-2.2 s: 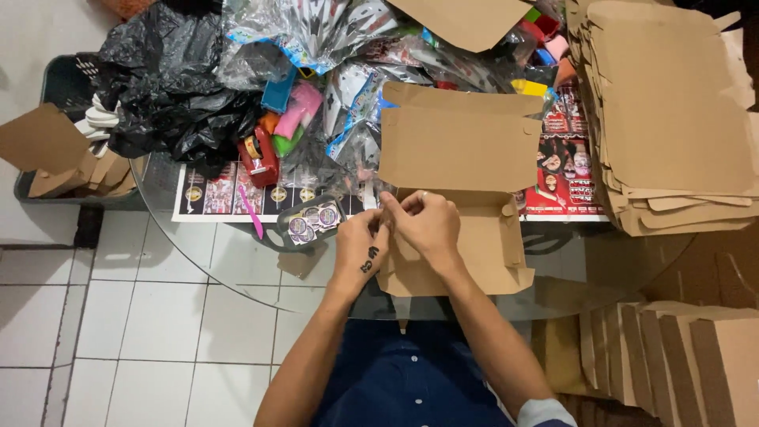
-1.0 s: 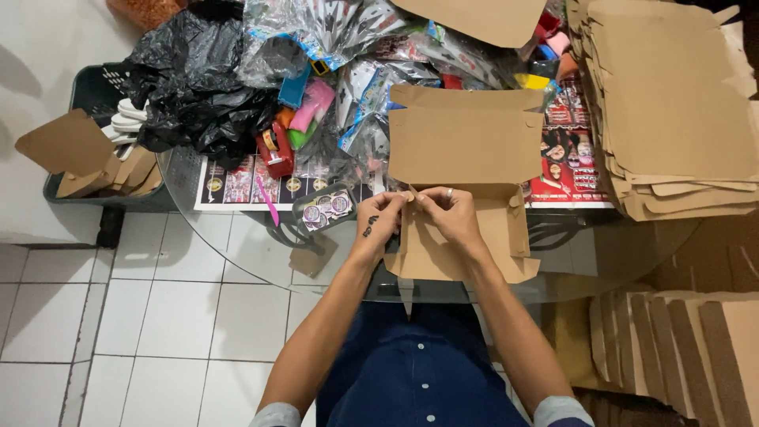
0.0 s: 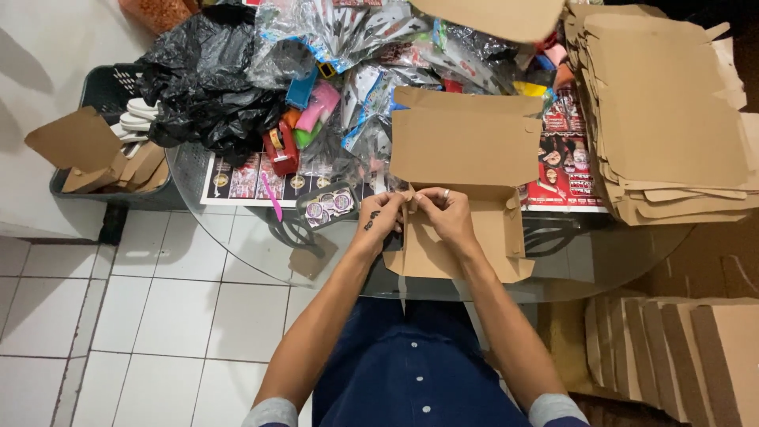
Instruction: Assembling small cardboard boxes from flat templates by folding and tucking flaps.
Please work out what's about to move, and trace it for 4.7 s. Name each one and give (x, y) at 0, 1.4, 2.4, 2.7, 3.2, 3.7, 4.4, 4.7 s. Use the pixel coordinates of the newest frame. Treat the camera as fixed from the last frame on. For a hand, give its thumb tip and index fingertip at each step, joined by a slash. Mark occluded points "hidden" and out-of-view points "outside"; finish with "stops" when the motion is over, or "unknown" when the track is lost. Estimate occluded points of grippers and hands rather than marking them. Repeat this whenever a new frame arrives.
left hand: (404, 197)/(408, 204) (413, 192)/(415, 199) (410, 205)/(408, 199) (429, 238)/(406, 228) (522, 287)/(517, 254) (518, 250)/(506, 247) (511, 241)/(507, 240) (510, 236)/(507, 238)
right hand: (417, 200)/(414, 197) (422, 199)/(416, 203) (497, 213)/(493, 210) (546, 242)/(563, 233) (530, 237)/(523, 238) (529, 238)/(529, 245) (517, 234)/(515, 239) (515, 234)/(513, 240)

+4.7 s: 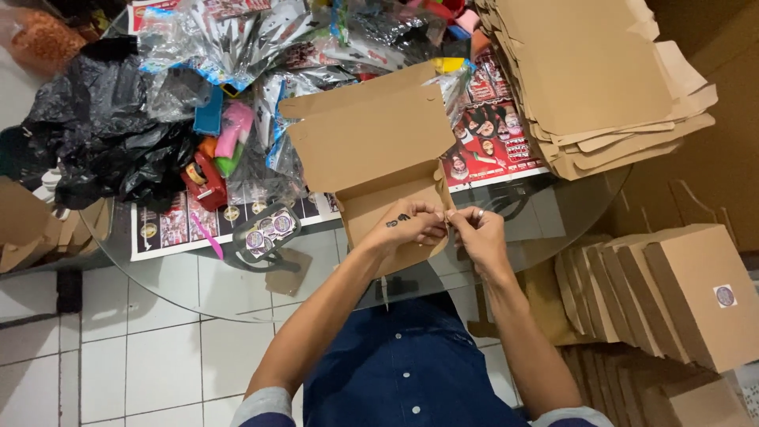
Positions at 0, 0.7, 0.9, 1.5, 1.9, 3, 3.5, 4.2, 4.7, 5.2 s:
brown cardboard box with hinged lid: (382, 174) (381, 174) (382, 173) (382, 171) (382, 174) (382, 131) (389, 155) (396, 151) (395, 145) (395, 144)
left hand: (443, 219)/(444, 221) (446, 219)/(444, 220) (445, 215)/(444, 220) (437, 215)/(439, 219) (375, 216)/(371, 209) (336, 197)/(333, 207) (342, 218)/(343, 230) (351, 217)/(354, 227) (355, 212)/(354, 222) (357, 212)/(358, 221)
right hand: (451, 215)/(450, 222) (453, 218)/(452, 219) (451, 219)/(452, 218) (459, 212)/(463, 223) (453, 214)/(466, 232) (354, 235)/(361, 218) (360, 220)/(365, 224) (374, 217)/(380, 225) (378, 213)/(375, 217) (376, 212)/(371, 217)

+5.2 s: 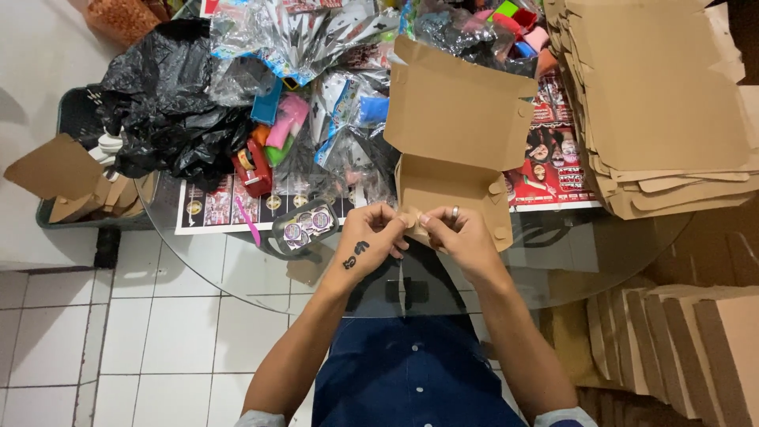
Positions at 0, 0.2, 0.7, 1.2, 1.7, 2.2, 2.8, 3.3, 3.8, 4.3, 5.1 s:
brown cardboard box with hinged lid: (455, 159) (455, 160) (455, 161) (455, 162) (453, 170) (451, 181) (447, 191) (388, 115) (432, 112) (433, 174) (423, 198)
left hand: (406, 221)/(405, 230) (405, 221)/(405, 230) (404, 224)/(407, 228) (415, 233)/(407, 228) (405, 234)/(401, 231) (387, 224)/(383, 215) (386, 190)/(386, 196) (322, 66)/(335, 57) (343, 55)/(360, 50) (363, 161)/(368, 164) (334, 186)/(350, 164)
right hand: (424, 223)/(418, 228) (421, 223)/(417, 226) (420, 221)/(414, 225) (416, 226)/(408, 227) (409, 233)/(404, 230) (400, 252)/(416, 256) (394, 259)/(416, 262) (517, 70)/(536, 103) (508, 82)/(503, 90) (485, 169)/(501, 150) (477, 183)/(477, 184)

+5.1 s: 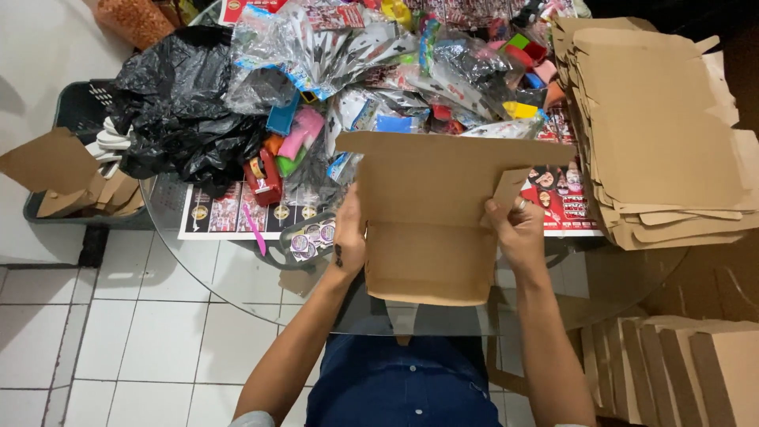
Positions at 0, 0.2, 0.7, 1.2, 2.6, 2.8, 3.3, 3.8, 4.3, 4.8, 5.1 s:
brown cardboard box with hinged lid: (434, 219) (438, 233) (432, 243) (434, 253) (436, 233) (437, 235) (439, 237) (429, 242) (427, 240) (430, 237) (431, 235)
left hand: (348, 202)/(365, 182) (378, 203)/(381, 204) (358, 189)/(367, 222) (362, 199)/(364, 241) (383, 207)/(373, 236) (385, 210)/(379, 235) (376, 201)/(362, 174) (371, 199)/(374, 189) (365, 191)/(366, 173) (376, 201)/(387, 179) (391, 211)/(383, 180)
right hand: (487, 207)/(486, 208) (501, 200)/(496, 235) (521, 192)/(512, 231) (520, 192)/(520, 235) (487, 228)/(485, 235) (490, 228)/(486, 226) (519, 205)/(523, 182) (506, 195)/(510, 200) (503, 201)/(507, 184) (506, 182)/(519, 195) (518, 179)/(528, 190)

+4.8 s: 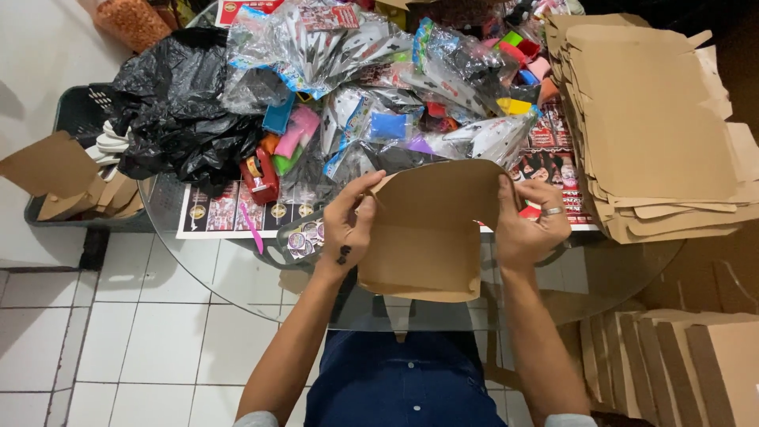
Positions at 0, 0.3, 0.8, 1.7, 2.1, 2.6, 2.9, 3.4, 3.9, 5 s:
brown cardboard box with hinged lid: (425, 230) (426, 228) (427, 231) (431, 239) (428, 236) (431, 244) (421, 247) (414, 236) (410, 242) (408, 245)
left hand: (370, 195)/(380, 173) (385, 205)/(377, 174) (359, 195)/(371, 165) (383, 206)/(386, 198) (374, 208)/(382, 202) (403, 231)/(396, 201) (494, 197)/(497, 174) (460, 207)/(442, 205) (462, 212)/(457, 215) (477, 220)/(469, 215)
right hand: (499, 175)/(512, 187) (511, 172)/(521, 182) (488, 181)/(509, 175) (473, 210)/(473, 197) (485, 208)/(495, 195) (490, 208)/(499, 204) (491, 197)/(485, 202) (494, 194)/(482, 193) (481, 198)/(482, 197) (481, 204)/(478, 206)

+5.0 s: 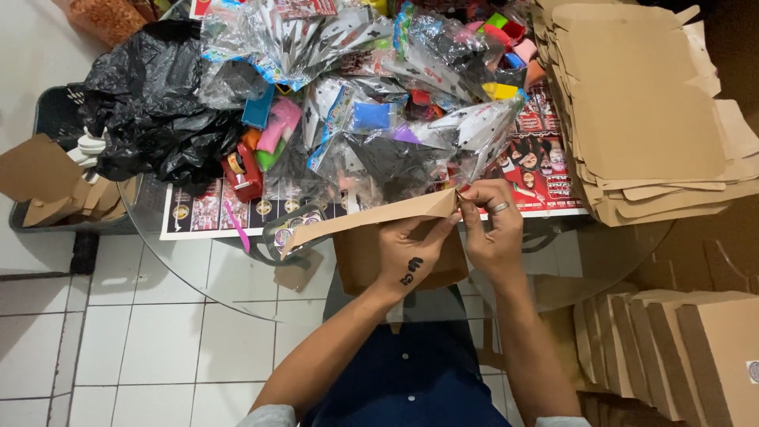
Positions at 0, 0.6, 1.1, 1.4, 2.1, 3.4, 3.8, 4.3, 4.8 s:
brown cardboard box with hinged lid: (391, 241) (392, 235) (390, 236) (391, 235) (391, 234) (413, 233) (422, 239) (429, 250) (444, 262)
left hand: (460, 213)/(452, 209) (455, 213)/(450, 206) (447, 219)/(456, 221) (453, 210)/(455, 212) (456, 207)/(459, 212) (416, 242)/(417, 235) (365, 202)/(358, 180) (378, 214)/(394, 214) (405, 243)/(417, 234)
right hand: (464, 196)/(462, 198) (457, 204)/(456, 208) (459, 208)/(460, 211) (460, 210)/(462, 208) (465, 207)/(467, 206) (505, 202)/(506, 203) (512, 190)/(514, 193) (506, 182)/(510, 192) (515, 180)/(515, 179)

